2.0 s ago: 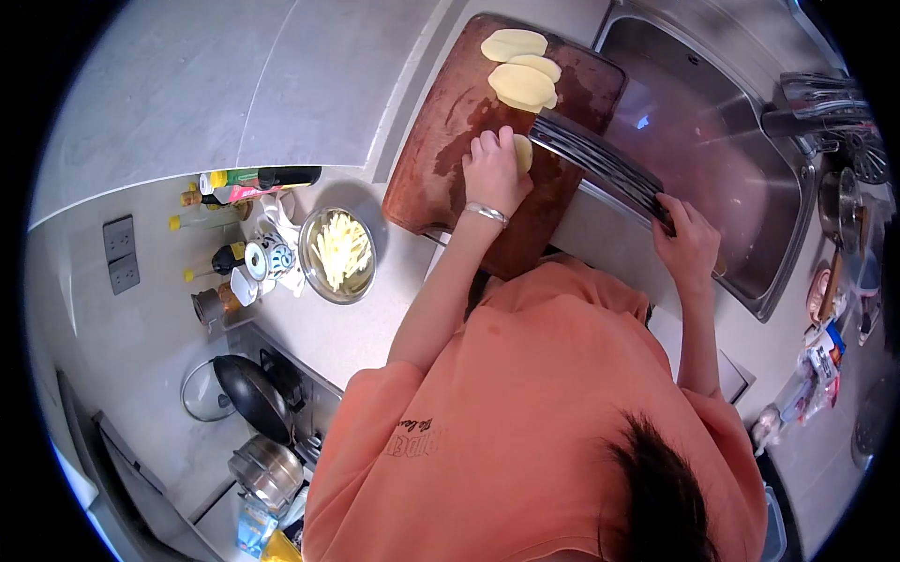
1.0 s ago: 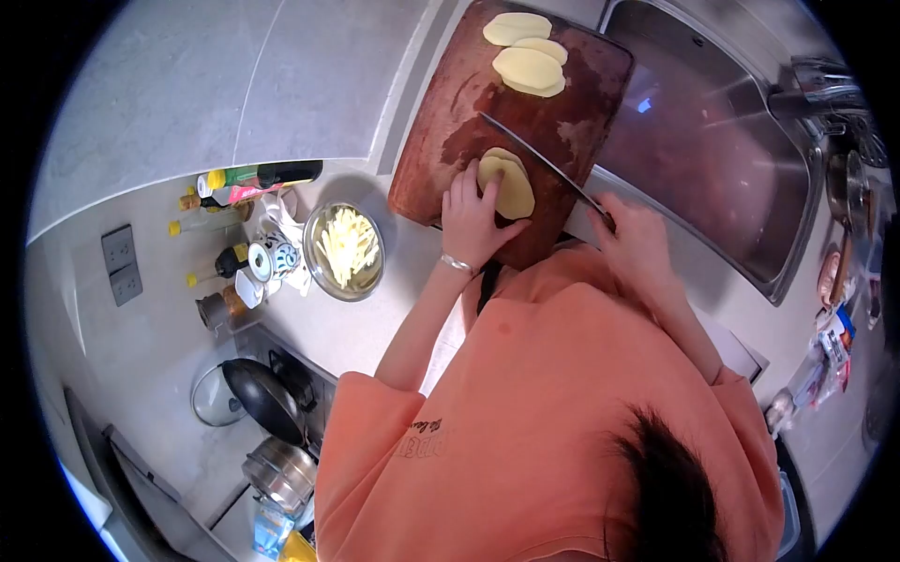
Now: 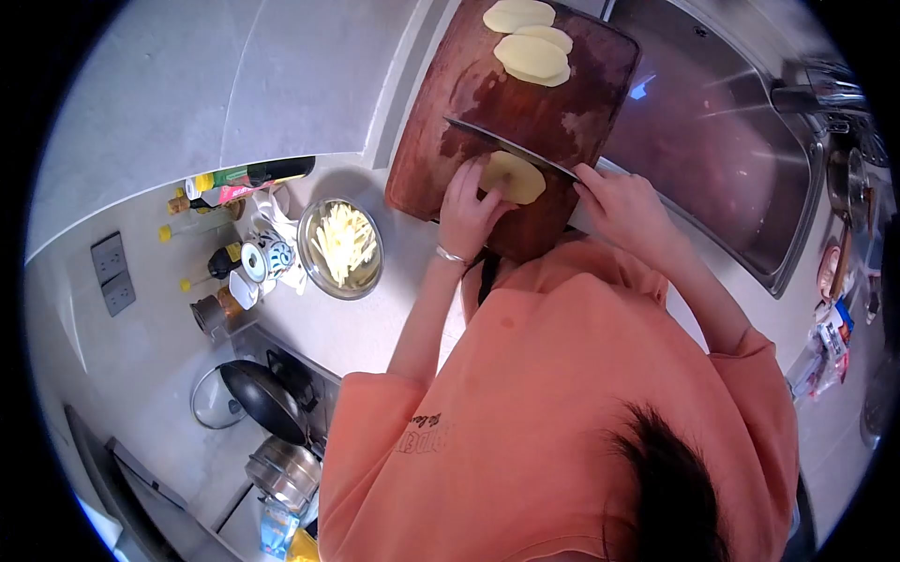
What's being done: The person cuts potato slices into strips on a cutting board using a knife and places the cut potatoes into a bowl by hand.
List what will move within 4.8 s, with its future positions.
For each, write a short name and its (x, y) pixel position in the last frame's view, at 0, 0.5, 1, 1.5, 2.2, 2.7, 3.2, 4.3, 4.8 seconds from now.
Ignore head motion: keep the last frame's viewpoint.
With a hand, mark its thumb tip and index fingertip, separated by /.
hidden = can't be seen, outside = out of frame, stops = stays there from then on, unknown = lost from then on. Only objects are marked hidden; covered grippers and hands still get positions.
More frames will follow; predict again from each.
kitchen knife: (523, 153) (517, 155) (517, 168) (517, 160) (518, 153) (507, 173) (511, 157) (503, 170) (504, 170)
left hand: (510, 201)/(499, 174) (523, 209)/(516, 181) (524, 207)/(519, 177) (523, 207)/(517, 174) (521, 206)/(512, 178) (522, 211)/(517, 188) (521, 206)/(515, 182) (520, 208)/(511, 188) (521, 209)/(508, 187)
right hand: (582, 193)/(582, 174) (586, 200)/(579, 175) (593, 222)/(581, 193) (587, 211)/(580, 188) (585, 207)/(579, 188) (587, 229)/(575, 202) (568, 202)/(564, 185) (571, 223)/(567, 207) (563, 217)/(569, 205)

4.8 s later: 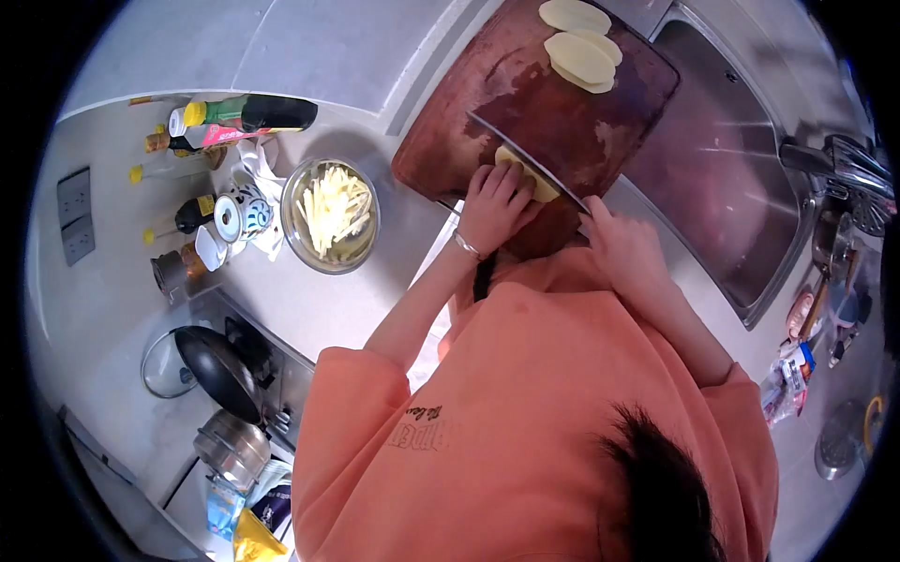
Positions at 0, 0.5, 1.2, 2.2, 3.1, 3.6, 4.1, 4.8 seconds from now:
kitchen knife: (536, 164) (529, 165) (532, 170) (526, 171) (519, 167) (516, 169) (512, 164) (544, 146)
stack of potato slices / strips: (527, 174) (528, 173) (526, 174) (526, 175) (527, 171) (530, 170) (527, 166) (541, 152)
left hand: (536, 207)/(530, 182) (535, 205)/(529, 187) (534, 204)/(528, 182) (532, 204)/(525, 184) (529, 207)/(523, 191) (524, 207)/(523, 189) (517, 212)/(521, 195) (537, 204)/(539, 167)
right hand: (587, 223)/(594, 213) (584, 226)/(585, 210) (585, 228)/(590, 212) (573, 235)/(585, 220) (569, 221)/(573, 205) (568, 223)/(574, 200) (558, 213)/(563, 200) (592, 193)/(594, 164)

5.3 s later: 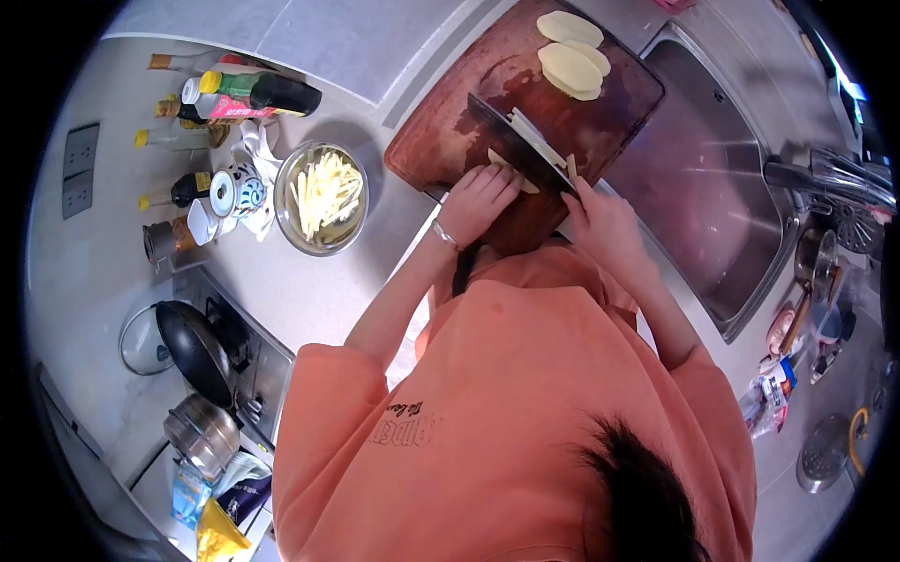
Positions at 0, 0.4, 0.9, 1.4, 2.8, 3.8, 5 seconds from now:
kitchen knife: (529, 150) (534, 145) (534, 148) (522, 159) (516, 149) (514, 147) (508, 167)
right hand: (568, 198)/(577, 190) (573, 193)/(580, 185) (572, 195)/(580, 187) (566, 219)/(572, 209) (553, 201)/(561, 188) (550, 204)/(559, 188) (555, 227)/(557, 216)

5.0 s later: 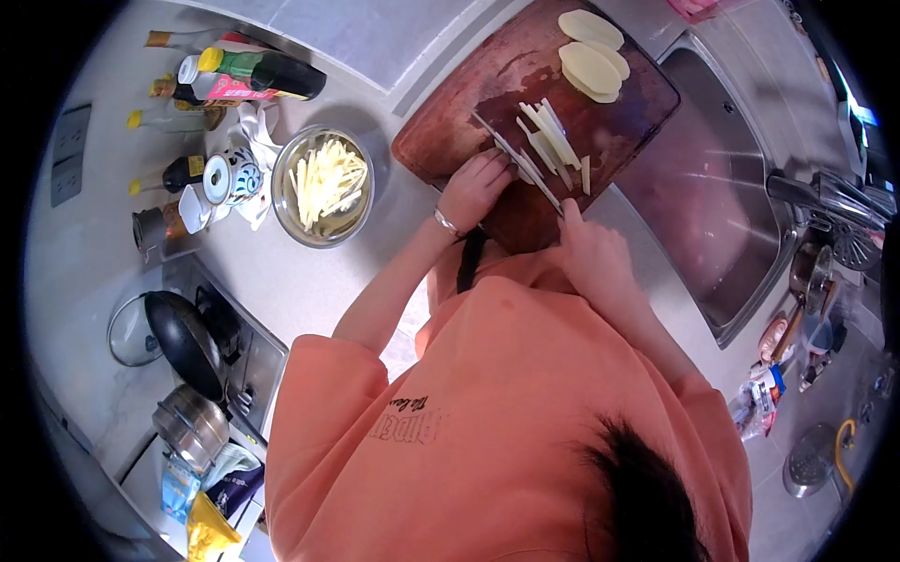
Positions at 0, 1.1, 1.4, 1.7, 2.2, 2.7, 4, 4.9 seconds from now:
kitchen knife: (523, 166) (513, 151) (503, 146) (537, 118) (614, 88) (605, 106) (580, 111) (570, 115)
stack of potato slices / strips: (541, 143) (541, 143) (541, 143) (540, 142) (561, 158) (553, 160) (329, 179) (316, 182)
short potato strip: (586, 174) (586, 174) (586, 174) (586, 174) (586, 174) (586, 174) (586, 174) (530, 176)
left hand: (500, 185)/(512, 169) (498, 191)/(509, 170) (497, 190)/(510, 169) (506, 178)/(523, 160) (521, 159)/(549, 138) (523, 161)/(539, 142) (318, 189)/(300, 168) (517, 191)/(511, 182)
right hand: (568, 230)/(571, 219) (555, 209)/(562, 188) (541, 200)/(549, 190) (575, 175)/(583, 169) (642, 147)/(651, 139) (631, 166)/(639, 160) (617, 166)/(622, 164) (617, 163)/(614, 147)

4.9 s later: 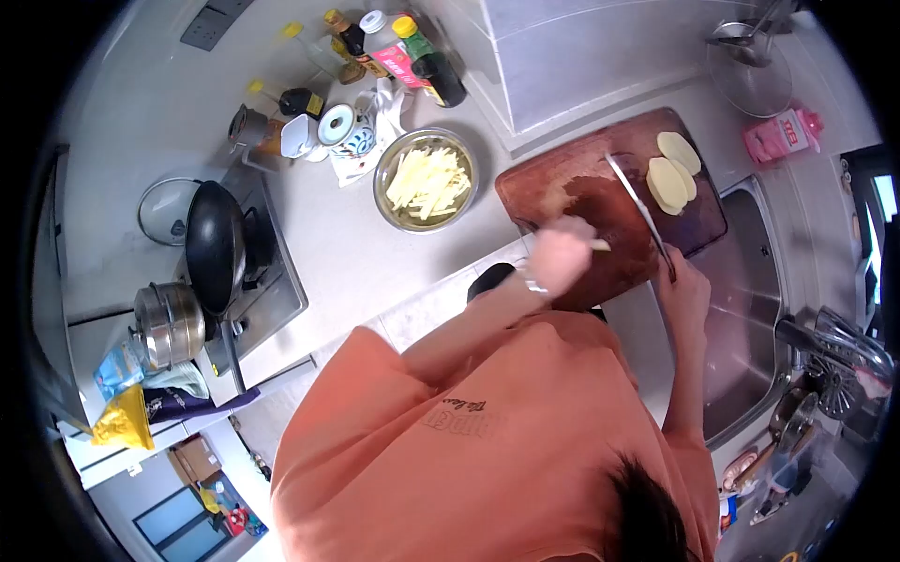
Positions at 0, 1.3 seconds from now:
kitchen knife: (643, 211) (425, 220)
left hand: (583, 252)/(582, 243) (417, 182)/(410, 181)
right hand: (663, 259)/(665, 246) (483, 208)/(460, 191)

